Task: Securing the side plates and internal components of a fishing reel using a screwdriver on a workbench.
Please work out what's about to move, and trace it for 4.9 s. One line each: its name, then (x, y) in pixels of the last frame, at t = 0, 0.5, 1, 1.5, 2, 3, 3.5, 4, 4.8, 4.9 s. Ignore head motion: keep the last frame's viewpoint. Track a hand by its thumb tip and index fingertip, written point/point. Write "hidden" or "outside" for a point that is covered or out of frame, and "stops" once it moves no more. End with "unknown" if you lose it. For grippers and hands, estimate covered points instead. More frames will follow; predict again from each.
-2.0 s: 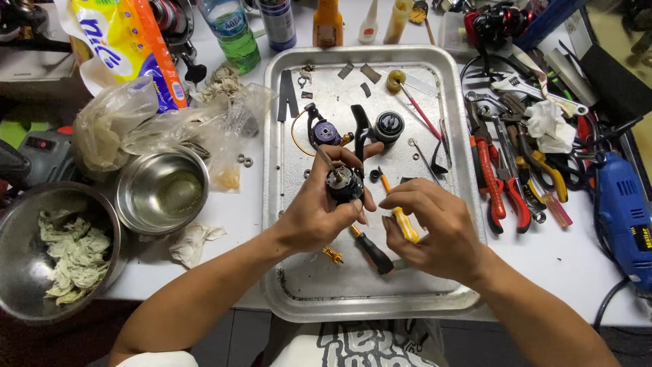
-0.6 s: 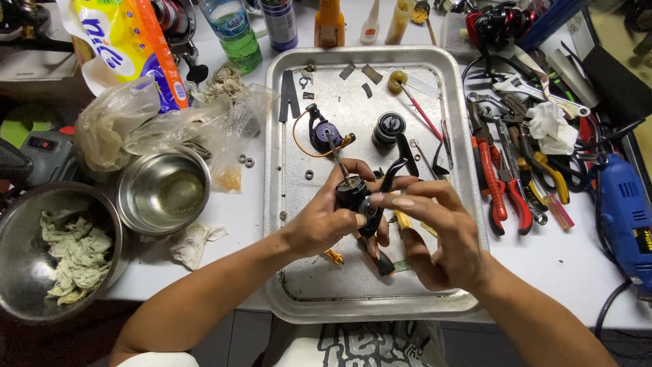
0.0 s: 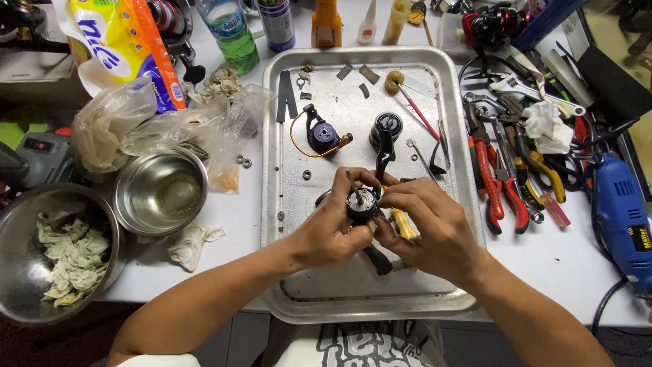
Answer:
black fishing reel body with shaft: (363, 202) (358, 200) (348, 202) (279, 161) (233, 143) (239, 150) (231, 148) (174, 139) (132, 135) (129, 137)
small metal ball bearing: hidden hidden (418, 215) (382, 203) (358, 194) stops
left hand: (361, 226)/(367, 186) (370, 227)/(375, 184) (376, 217)/(373, 189) (269, 148)/(282, 111) (194, 105)/(235, 104) (203, 111)/(243, 110) (186, 110)/(234, 108) (111, 112)/(170, 95) (52, 110)/(112, 87) (50, 112)/(108, 88)
right hand: (373, 216)/(375, 202) (380, 220)/(385, 206) (427, 216)/(411, 208) (393, 203)/(391, 190) (355, 199)/(364, 192) (405, 195)/(402, 171) (427, 181)/(429, 160) (412, 188)/(411, 168) (242, 153)/(252, 151) (245, 144)/(250, 144)

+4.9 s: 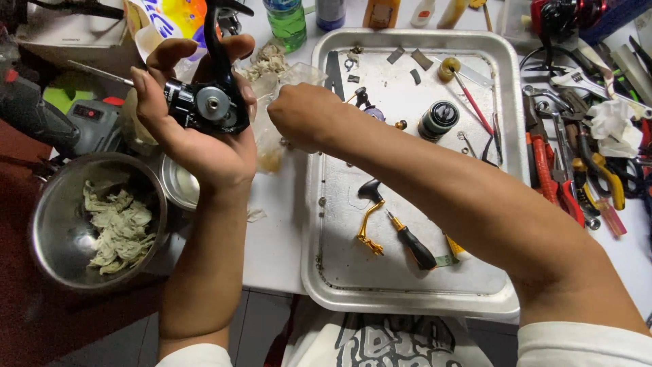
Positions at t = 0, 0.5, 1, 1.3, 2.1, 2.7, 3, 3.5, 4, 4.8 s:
black fishing reel body with shaft: (209, 106) (211, 104) (230, 116) (238, 116) (241, 115) (302, 129) (391, 207) (400, 212) stops
small metal ball bearing: (399, 184) (399, 184) (399, 184) (399, 184) (403, 187) (406, 190) (442, 204) hidden hidden (436, 219)
small metal ball bearing: hidden hidden (393, 177) (401, 178) (406, 183) (411, 187) (458, 199) hidden hidden (455, 217)
left hand: (140, 74)/(193, 52) (140, 75)/(194, 50) (164, 86)/(216, 62) (177, 83)/(227, 63) (182, 84)/(231, 64) (306, 124)/(306, 91) (434, 221)/(427, 187) (434, 207)/(441, 203) (441, 216)/(448, 210) (444, 217)/(448, 209)
right hand: (292, 125)/(296, 125) (272, 123)/(280, 134) (400, 189)/(393, 174) (410, 187)/(405, 181) (400, 190)/(400, 180) (409, 196)/(409, 188) (452, 212)/(445, 196) (436, 216)/(436, 201) (438, 229)/(433, 217) (444, 225)/(433, 210)

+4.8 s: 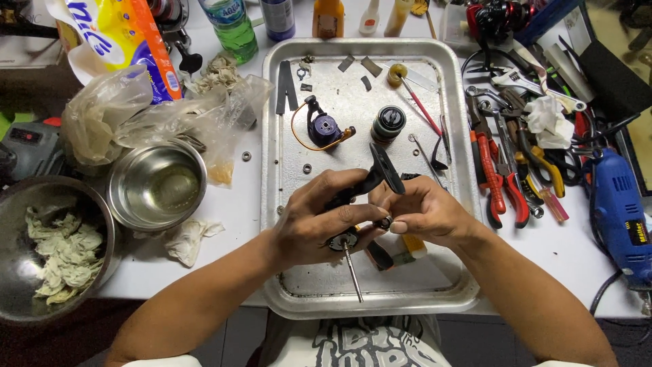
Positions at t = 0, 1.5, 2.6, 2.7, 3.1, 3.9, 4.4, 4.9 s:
black fishing reel body with shaft: (341, 224) (342, 211) (342, 209) (342, 209) (334, 202) (344, 206) (337, 209) (339, 210)
small metal ball bearing: (383, 222) (376, 208) (379, 203) (378, 203) (370, 197) (382, 221) (389, 221) (384, 220)
small metal ball bearing: (386, 221) (383, 208) (381, 201) (380, 201) (372, 196) (385, 220) (392, 220) (387, 219)
left hand: (381, 221)/(384, 214) (381, 212)/(385, 198) (373, 200)/(380, 195) (374, 201)/(380, 194) (373, 203)/(372, 188) (384, 231)/(382, 214) (382, 226)/(386, 210) (379, 226)/(381, 211)
right hand: (390, 228)/(381, 214) (383, 206)/(377, 207) (373, 210)/(372, 196) (375, 208)/(372, 197) (383, 201)/(373, 194) (382, 218)/(381, 213) (389, 221)/(392, 211) (384, 220)/(383, 212)

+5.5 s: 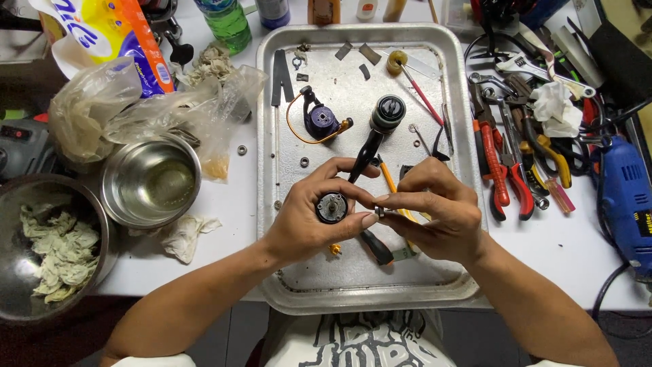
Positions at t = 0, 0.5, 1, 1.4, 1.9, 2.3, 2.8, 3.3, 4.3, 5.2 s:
black fishing reel body with shaft: (333, 206) (333, 206) (332, 203) (335, 204) (330, 194) (304, 173) (312, 178) (315, 181) (352, 199) (353, 204)
small metal ball bearing: (379, 212) (379, 213) (391, 214) (384, 213) (380, 203) (367, 193) (368, 194) (367, 194) hidden hidden
small metal ball bearing: (382, 211) (381, 212) (395, 213) (387, 212) (383, 203) (368, 190) (369, 191) (369, 190) (369, 202) (368, 204)
left hand: (375, 218)/(377, 202) (378, 220)/(377, 206) (375, 218)/(377, 202) (377, 220)/(378, 204) (371, 205)/(371, 190) (330, 165)/(338, 155) (300, 144)/(339, 148) (303, 146)/(342, 153) (367, 227)/(375, 151) (373, 227)/(383, 157)
right hand: (382, 211)/(380, 203) (382, 213)/(381, 205) (391, 218)/(394, 204) (383, 214)/(385, 204) (383, 204)/(384, 194) (377, 197)/(372, 185) (375, 196)/(372, 188) (373, 195)/(370, 185) (373, 201)/(367, 191) (373, 206)/(367, 203)

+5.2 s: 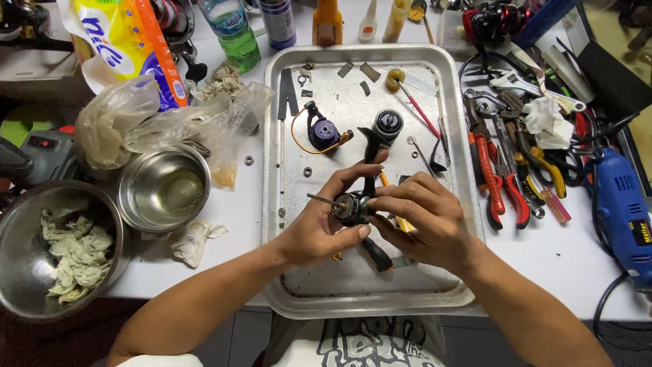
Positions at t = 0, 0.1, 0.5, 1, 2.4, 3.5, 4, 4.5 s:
left hand: (370, 230)/(379, 165) (367, 224)/(377, 167) (361, 221)/(373, 172) (365, 224)/(369, 178) (354, 218)/(364, 155) (361, 228)/(375, 166) (354, 224)/(372, 165) (354, 224)/(372, 163)
right hand: (371, 211)/(365, 207) (370, 212)/(367, 207) (369, 211)/(365, 208) (378, 213)/(385, 201) (386, 214)/(379, 188) (370, 209)/(367, 201) (371, 214)/(379, 207) (368, 219)/(377, 216)

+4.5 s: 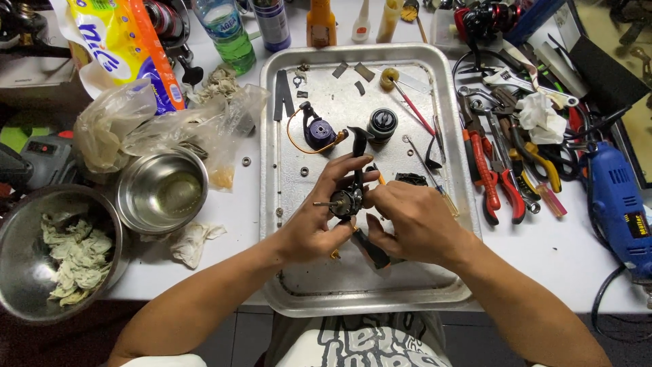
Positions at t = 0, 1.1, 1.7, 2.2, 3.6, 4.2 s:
black fishing reel body with shaft: (345, 202) (320, 190) (329, 202) (328, 202) (338, 190) (337, 187)
small metal ball bearing: hidden (325, 189) (328, 195) (332, 200) (344, 190) hidden
crumpled white tissue: (541, 119) (537, 110) (340, 211) (380, 168) (490, 142) (490, 142)
black reel side plate: (412, 180) (412, 180) hidden hidden (415, 160) (353, 185)
left hand: (350, 220)/(366, 160) (303, 161)/(337, 152) (344, 193)/(355, 194) (321, 171)/(345, 160) (332, 207)/(344, 149) (329, 203)/(332, 136)
right hand: (364, 216)/(373, 212) (542, 110)/(558, 109) (349, 171)/(352, 160) (380, 172)/(404, 178) (403, 189)/(393, 147) (359, 195)/(352, 157)

